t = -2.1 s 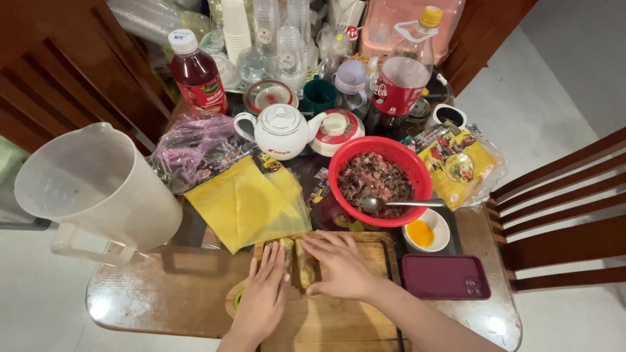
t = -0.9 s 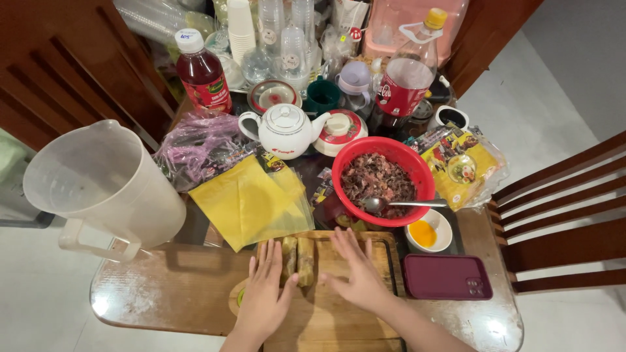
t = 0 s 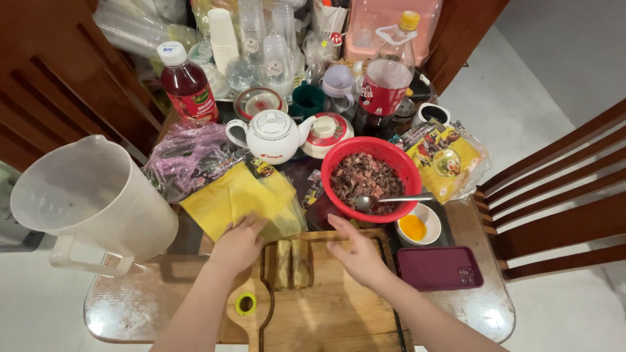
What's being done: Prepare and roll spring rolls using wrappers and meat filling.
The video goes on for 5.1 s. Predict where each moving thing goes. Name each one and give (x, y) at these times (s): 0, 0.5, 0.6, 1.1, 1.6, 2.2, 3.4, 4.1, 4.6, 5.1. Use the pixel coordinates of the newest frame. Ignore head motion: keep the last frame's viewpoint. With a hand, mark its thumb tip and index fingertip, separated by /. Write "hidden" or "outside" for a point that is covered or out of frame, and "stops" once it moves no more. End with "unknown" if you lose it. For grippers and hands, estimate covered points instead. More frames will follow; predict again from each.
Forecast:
thin yellow wrapper sheet: (245, 202) (250, 198) (259, 199) (264, 221) (269, 222) (367, 188) (336, 288) stops
left hand: (260, 240)/(263, 218) (249, 226)/(248, 218) (260, 222)/(260, 219) (282, 244)/(278, 232) (270, 239)/(267, 227) (216, 223)/(219, 210) (293, 256)/(265, 243) (285, 261)/(276, 255) (286, 258)/(270, 241) (302, 260)/(297, 231)
right hand: (329, 247)/(330, 217) (342, 224)/(334, 210) (333, 213)/(322, 210) (297, 247)/(285, 238) (278, 247)/(279, 253) (407, 184)/(392, 182) (348, 260)/(345, 245) (306, 272)/(300, 245) (312, 266)/(301, 236) (336, 259)/(332, 234)

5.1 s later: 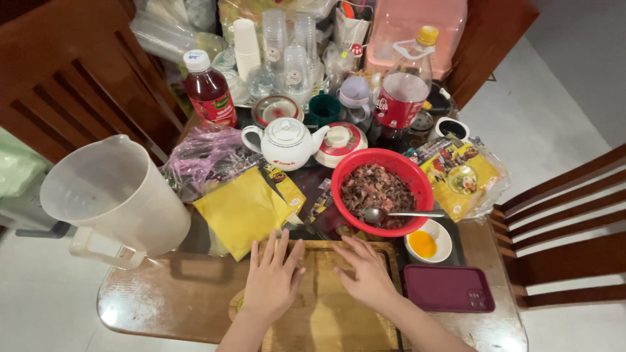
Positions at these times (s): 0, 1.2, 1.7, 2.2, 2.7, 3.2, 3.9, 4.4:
metal spoon: (395, 214) (395, 214) (410, 197) (410, 219) (392, 207) (386, 204) (379, 223) (382, 222)
left hand: (302, 269)/(299, 240) (344, 295)/(349, 268) (341, 278)/(343, 254) (342, 277)/(344, 253) (343, 276)/(344, 253) (343, 277)/(341, 257) (342, 274)/(343, 254) (341, 273)/(344, 252)
right hand: (337, 271)/(335, 245) (449, 217)/(451, 217) (422, 201)/(418, 194) (427, 227)/(423, 221) (401, 213)/(398, 209) (396, 207)/(391, 200) (392, 226)/(388, 223) (417, 220)/(404, 222)

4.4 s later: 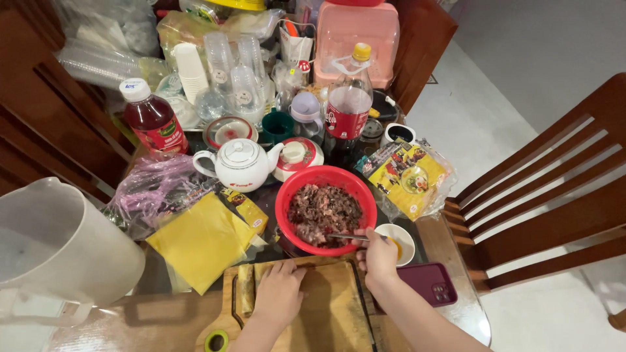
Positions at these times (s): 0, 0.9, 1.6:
metal spoon: (339, 236) (348, 276) (343, 300)
left hand: (301, 295)/(303, 273) (280, 292)/(287, 275) (279, 296)/(284, 281)
right hand: (370, 230)/(358, 233) (379, 260)/(369, 269) (368, 309)/(361, 304)

